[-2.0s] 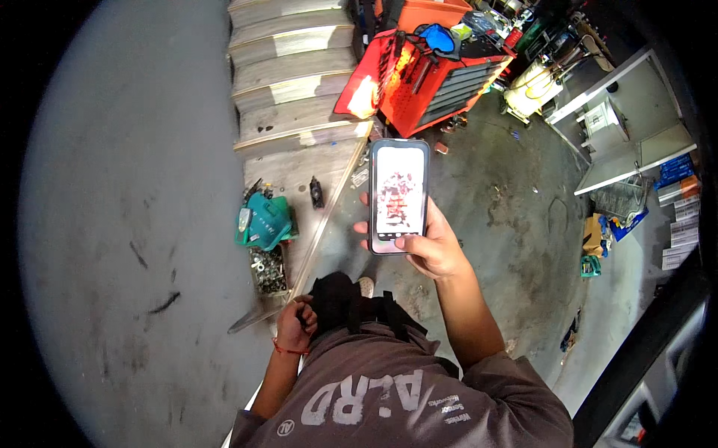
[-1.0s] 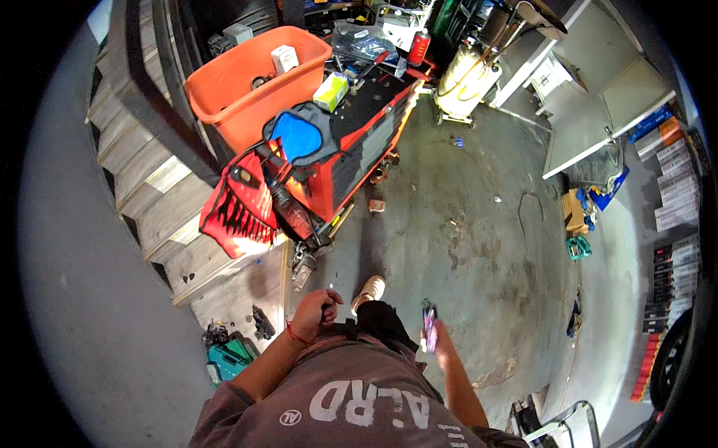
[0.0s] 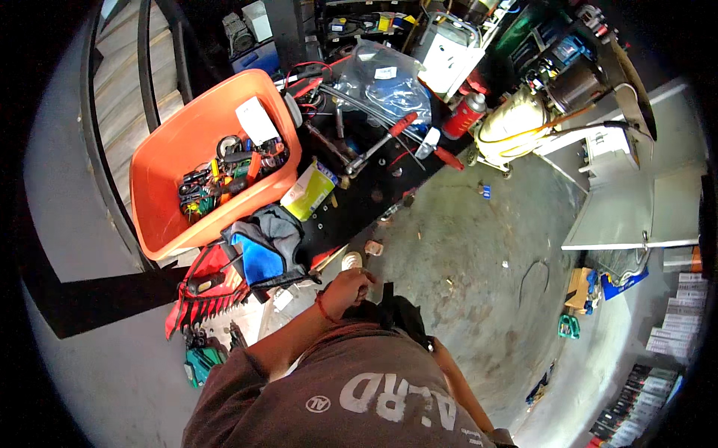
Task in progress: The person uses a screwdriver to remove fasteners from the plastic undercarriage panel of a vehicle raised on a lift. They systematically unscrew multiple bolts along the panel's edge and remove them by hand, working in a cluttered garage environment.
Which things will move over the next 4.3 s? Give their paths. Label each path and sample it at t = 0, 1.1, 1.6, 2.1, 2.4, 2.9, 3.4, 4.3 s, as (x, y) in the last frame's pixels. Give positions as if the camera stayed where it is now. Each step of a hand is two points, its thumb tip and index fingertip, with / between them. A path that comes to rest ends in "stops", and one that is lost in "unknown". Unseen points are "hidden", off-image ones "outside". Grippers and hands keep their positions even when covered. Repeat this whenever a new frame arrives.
black-handled screwdriver: hidden (342, 97) (394, 176) (390, 192) (444, 222) (476, 328) (484, 370) (483, 403)
handful of small black fasteners: hidden hidden hidden hidden (386, 196) (457, 279) (502, 336) hidden
small black screw fastener: hidden hidden (342, 152) (349, 158) (421, 216) (484, 274) (514, 334) (511, 388)
left hand: (366, 281)/(375, 283) (335, 287)/(340, 282) (338, 157)/(343, 147) (347, 166)/(348, 158) (381, 177)/(393, 175) (483, 258)/(488, 271) (520, 327)/(519, 329) (519, 385)/(514, 387)
right hand: (422, 348)/(425, 336) (352, 122)/(356, 117) (414, 188)/(404, 182) (404, 214)/(400, 198) (452, 239)/(450, 235) (475, 344)/(474, 338) (481, 385)/(480, 380) (469, 412)/(467, 410)

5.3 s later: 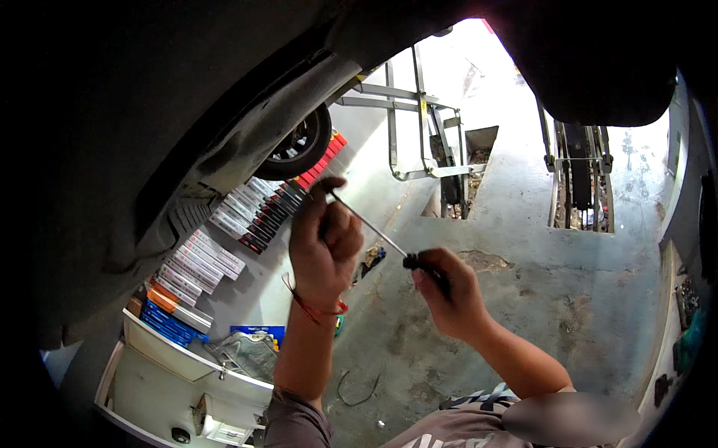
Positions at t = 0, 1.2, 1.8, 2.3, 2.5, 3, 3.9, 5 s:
black-handled screwdriver: (395, 248) (354, 178) (339, 192) (340, 180) (343, 170) (351, 170) (348, 175) (344, 180)
small black screw fastener: (329, 189) (255, 120) (248, 131) (248, 131) (251, 126) (252, 129) (254, 119) (244, 111)
left hand: (313, 193)/(341, 180) (260, 123)/(291, 96) (260, 129)/(287, 106) (267, 124)/(284, 112) (269, 125)/(284, 113) (280, 126)/(297, 117) (278, 120)/(289, 121) (269, 108)/(281, 128)
right hand: (418, 272)/(419, 267) (375, 212)/(380, 197) (362, 222)/(355, 221) (362, 217)/(374, 194) (366, 202)/(376, 186) (368, 200)/(382, 172) (378, 223)/(389, 202) (393, 195)/(364, 229)

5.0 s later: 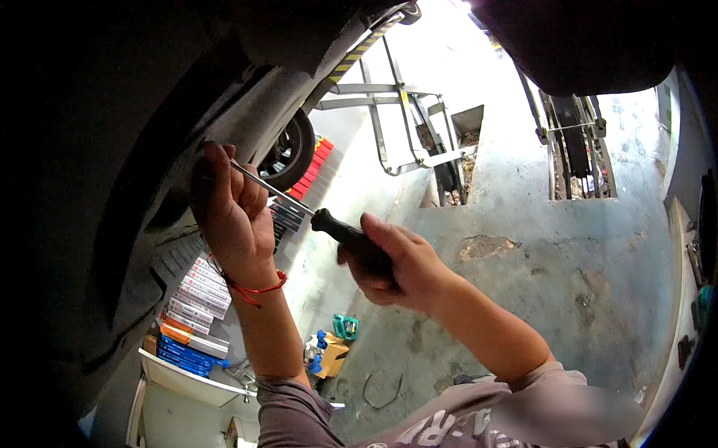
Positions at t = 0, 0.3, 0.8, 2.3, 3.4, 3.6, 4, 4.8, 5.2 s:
black-handled screwdriver: (309, 211) (315, 203) (309, 207) (421, 301) (452, 276) (445, 262) (403, 183) (353, 123) (347, 122)
small black screw fastener: (206, 144) (206, 131) (208, 119) (131, 109) hidden hidden hidden hidden hidden
small black screw fastener: hidden hidden hidden hidden (428, 253) (424, 236) (362, 130) (290, 66) (289, 63)
left hand: (214, 148)/(231, 166) (218, 145)/(234, 150) (218, 146)/(235, 141) (433, 335)/(439, 335) (417, 246)/(423, 247) (412, 228)/(418, 229) (347, 132)/(368, 125) (283, 75)/(293, 55) (303, 89)/(326, 88)
right hand: (368, 215)/(342, 258) (362, 221)/(341, 237) (341, 225)/(331, 230) (427, 318)/(429, 308) (457, 289)/(461, 284) (450, 276)/(453, 271) (411, 207)/(413, 194) (370, 148)/(370, 129) (359, 146)/(358, 137)

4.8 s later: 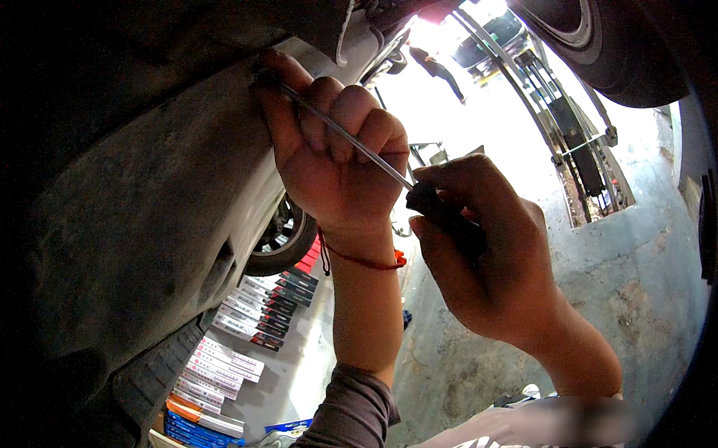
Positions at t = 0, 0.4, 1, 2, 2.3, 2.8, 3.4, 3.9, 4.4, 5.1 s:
black-handled screwdriver: (397, 177) (383, 176) (380, 171) (381, 165) (374, 178) (389, 156) (384, 161) (389, 153) (391, 148) (376, 161)
small black screw fastener: (265, 77) (262, 70) (258, 69) (257, 73) (255, 74) (259, 68) (255, 69) (255, 68) (253, 68) (260, 66)
left hand: (256, 98)/(269, 51) (291, 117)/(336, 110) (300, 119)/(333, 107) (308, 122)/(347, 110) (302, 123)/(336, 114) (304, 114)/(337, 107) (298, 107)/(330, 101) (293, 104)/(327, 102) (292, 100)/(327, 97) (319, 164)/(346, 154)
right hand: (432, 222)/(428, 184) (411, 220)/(403, 203) (415, 230)/(441, 203) (419, 202)/(407, 183) (417, 184)/(388, 211) (454, 173)/(450, 150) (468, 188)/(428, 226) (449, 192)/(433, 187) (422, 207)/(429, 166) (405, 169)/(387, 207)

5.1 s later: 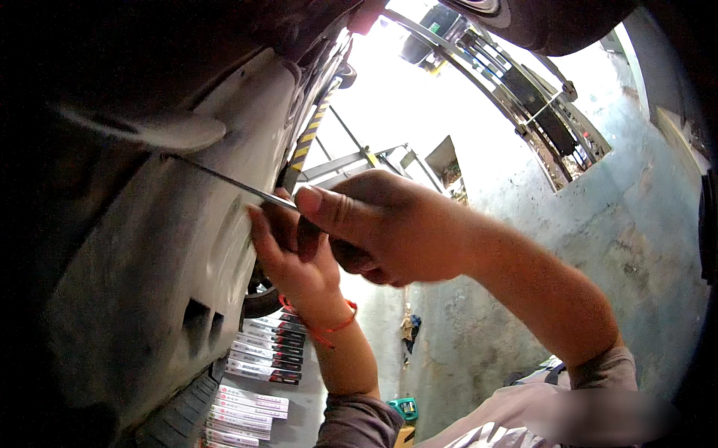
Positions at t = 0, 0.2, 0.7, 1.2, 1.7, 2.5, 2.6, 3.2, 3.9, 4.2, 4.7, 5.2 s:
black-handled screwdriver: (286, 204) (292, 201) (296, 197) (520, 294) (498, 264) (414, 177) (397, 154) (344, 102) (338, 105) (337, 106) (339, 102) (339, 100)
small black screw fastener: hidden hidden hidden (465, 263) (453, 236) (343, 142) (316, 114) (252, 76) (247, 77) stops
left hand: (260, 210)/(284, 193) (392, 255)/(411, 244) (479, 318)/(485, 319) (452, 262)/(464, 256) (443, 233)/(454, 230) (339, 146)/(353, 142) (308, 126)/(323, 111) (255, 85)/(257, 70) (257, 91)/(258, 67) (275, 96)/(289, 80) (272, 95)/(285, 80) (271, 93)/(287, 86)
right hand: (305, 206)/(313, 240) (304, 226)/(319, 228) (328, 206)/(336, 230) (536, 305)/(535, 298) (510, 277)/(508, 272) (442, 199)/(446, 187) (423, 179)/(426, 165) (384, 126)/(382, 105) (371, 121)/(373, 117) (366, 114)/(371, 130) (384, 112)/(382, 124) (390, 127)/(391, 117)

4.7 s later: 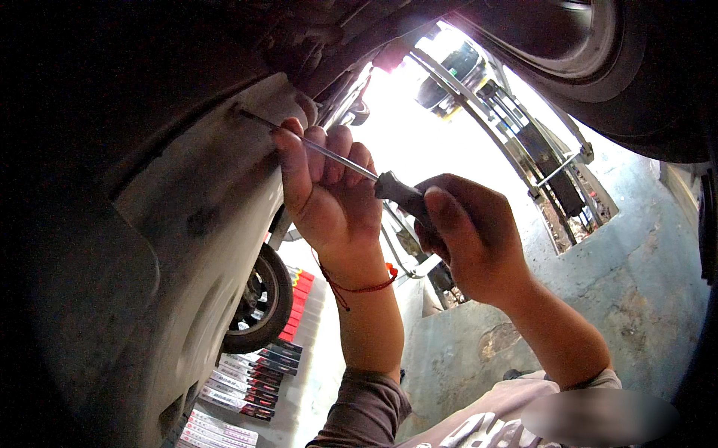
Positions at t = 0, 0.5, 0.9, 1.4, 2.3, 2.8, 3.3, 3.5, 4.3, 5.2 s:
black-handled screwdriver: (366, 174) (367, 172) (367, 175) (361, 178) (354, 182) (356, 179) (359, 179) (352, 186) (356, 181) (346, 190)
left hand: (271, 145)/(291, 126) (270, 141)/(293, 136) (268, 139)/(283, 123) (265, 140)/(295, 145) (271, 151)/(298, 132) (268, 150)/(295, 136) (269, 145)/(297, 131) (265, 150)/(292, 137) (260, 148)/(288, 130) (277, 157)/(316, 155)
right hand: (426, 199)/(418, 211) (430, 220)/(433, 207) (429, 208)/(429, 196) (428, 194)/(417, 231) (430, 205)/(405, 237) (410, 225)/(412, 211) (415, 227)/(425, 213) (435, 201)/(406, 252) (416, 221)/(405, 233) (372, 203)/(380, 230)

